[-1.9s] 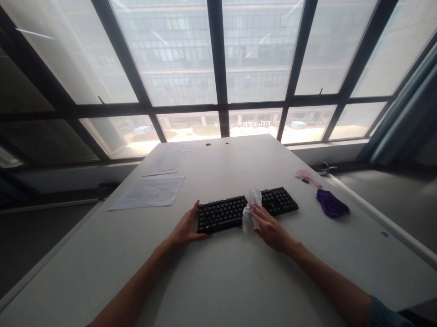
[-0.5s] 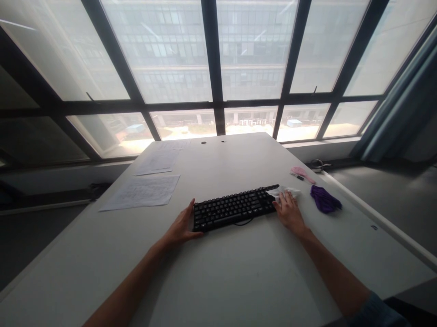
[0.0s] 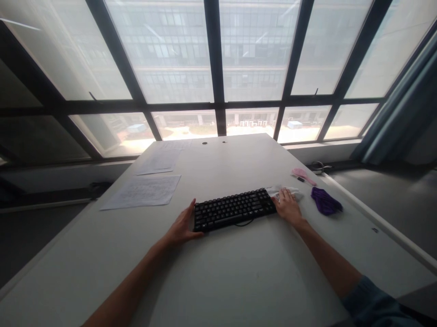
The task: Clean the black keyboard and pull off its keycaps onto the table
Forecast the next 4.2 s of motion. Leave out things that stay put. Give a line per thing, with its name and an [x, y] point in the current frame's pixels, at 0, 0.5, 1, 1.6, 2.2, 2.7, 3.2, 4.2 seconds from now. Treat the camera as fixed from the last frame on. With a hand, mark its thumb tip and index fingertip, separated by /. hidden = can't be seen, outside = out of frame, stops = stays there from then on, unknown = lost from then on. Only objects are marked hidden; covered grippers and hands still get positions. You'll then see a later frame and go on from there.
white cleaning wipe: [285, 193] [230, 203] [246, 200] [271, 196] [205, 219] [201, 218] [209, 216] [227, 211]
left hand: [202, 234]/[194, 200] [201, 234]/[193, 200] [202, 233]/[194, 201] [201, 233]/[194, 200] [204, 218]/[206, 209] [200, 225]/[205, 219] [218, 225]/[223, 224] [229, 213]/[232, 211]
right hand: [274, 197]/[280, 190] [230, 215]/[225, 205] [236, 215]/[241, 200] [267, 210]/[261, 199] [213, 219]/[207, 218] [205, 224]/[205, 225] [223, 224]/[217, 223] [230, 211]/[228, 211]

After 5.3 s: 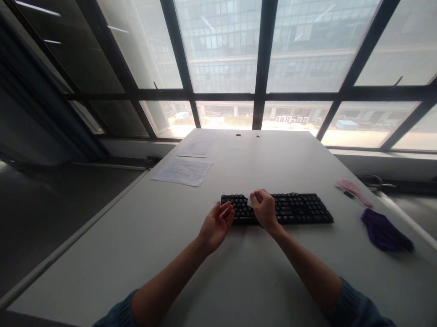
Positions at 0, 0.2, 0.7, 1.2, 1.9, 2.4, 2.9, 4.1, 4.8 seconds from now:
white cleaning wipe: [251, 201] [240, 204] [231, 212] [238, 212] [241, 208] [232, 210] [216, 210] [284, 206] [303, 205]
left hand: [221, 202]/[228, 205] [222, 204]/[226, 205] [228, 209]/[231, 207] [232, 212]/[234, 211] [232, 215]/[231, 213] [222, 206]/[221, 212] [224, 229]/[221, 195] [232, 217]/[238, 213] [231, 213]/[234, 211]
right hand: [251, 194]/[250, 199] [245, 204]/[242, 205] [236, 207]/[232, 209] [239, 203]/[239, 210] [244, 201]/[242, 207] [236, 211]/[234, 214] [223, 215]/[218, 217] [293, 210]/[283, 208] [312, 210]/[302, 204]

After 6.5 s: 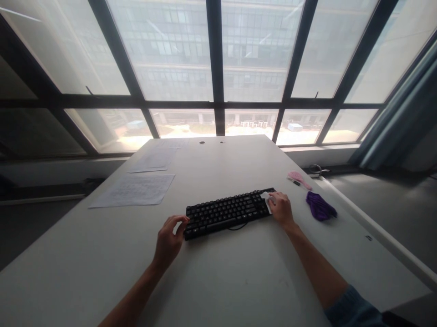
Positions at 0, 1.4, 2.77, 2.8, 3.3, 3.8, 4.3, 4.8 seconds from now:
white cleaning wipe: [268, 200] [234, 209] [289, 187] [289, 187] [293, 189] stops
pink round-headed brush: [298, 178] [298, 178] [298, 178] [298, 178] [297, 176] [298, 154] [207, 204] [204, 213]
left hand: [186, 222]/[187, 222] [181, 220]/[179, 212] [180, 219]/[176, 211] [180, 219]/[176, 211] [179, 218]/[176, 211] [179, 220]/[179, 214] [179, 221]/[180, 213] [195, 227]/[189, 210]
right hand: [270, 198]/[268, 195] [242, 207]/[234, 209] [293, 176]/[292, 175] [294, 176]/[292, 176] [302, 181]/[306, 182] [296, 163]/[295, 163] [220, 207]/[216, 206] [218, 215]/[213, 212]

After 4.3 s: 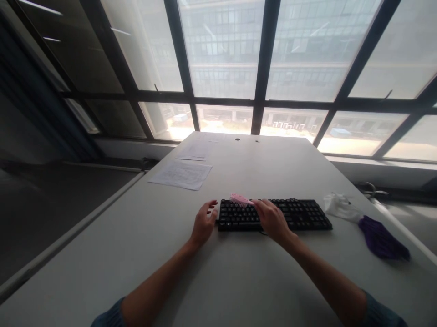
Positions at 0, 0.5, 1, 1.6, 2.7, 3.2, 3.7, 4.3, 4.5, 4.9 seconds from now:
white cleaning wipe: [341, 207] [341, 207] [341, 207] [341, 207] [340, 204] [341, 211] [318, 213] [303, 203] [302, 209] [314, 211]
pink round-headed brush: [242, 200] [238, 207] [236, 209] [236, 209] [244, 204] stops
left hand: [216, 209]/[217, 202] [230, 219]/[226, 201] [229, 218]/[230, 204] [229, 218]/[226, 202] [244, 203]/[243, 194] [319, 191]/[320, 202] [313, 201]/[306, 195] [287, 190]/[287, 189] unknown
right hand: [257, 206]/[251, 203] [252, 214]/[247, 209] [247, 221]/[245, 214] [250, 218]/[245, 210] [346, 199]/[349, 202] [343, 195]/[339, 195] [325, 198]/[323, 200] [315, 207]/[310, 202] [315, 205]/[312, 201] [333, 205]/[328, 204]

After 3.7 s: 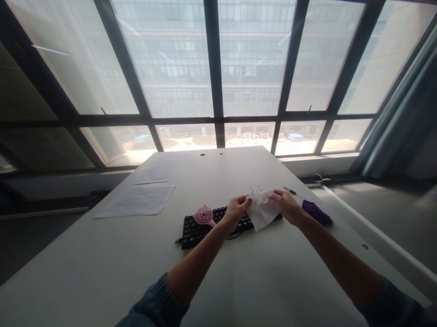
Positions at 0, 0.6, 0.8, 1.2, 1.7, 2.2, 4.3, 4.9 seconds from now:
white cleaning wipe: [262, 208] [248, 203] [250, 208] [254, 206] [253, 196] [258, 201] [276, 179] [273, 183]
left hand: [256, 199]/[255, 195] [236, 195]/[238, 193] unknown
right hand: [266, 194]/[267, 196] [259, 203]/[258, 200] [260, 202]/[259, 199] [271, 199]/[269, 199] [274, 190]/[267, 191] [275, 186]/[271, 186] [277, 181]/[277, 181] [212, 228]/[210, 218]

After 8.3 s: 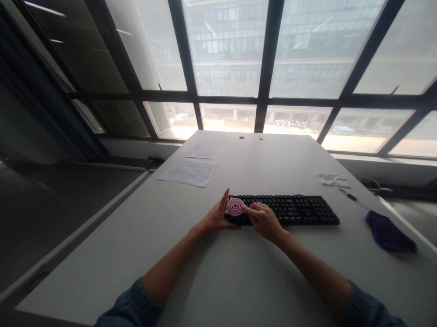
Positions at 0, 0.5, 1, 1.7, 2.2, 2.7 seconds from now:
pink round-headed brush: [238, 207] [239, 205] [240, 212] [263, 210] [277, 208] [285, 208]
right hand: [251, 214]/[240, 206] [252, 211]/[242, 205] [255, 216]/[244, 211] [279, 215]/[268, 209] [293, 216]/[282, 208] [303, 215]/[291, 207]

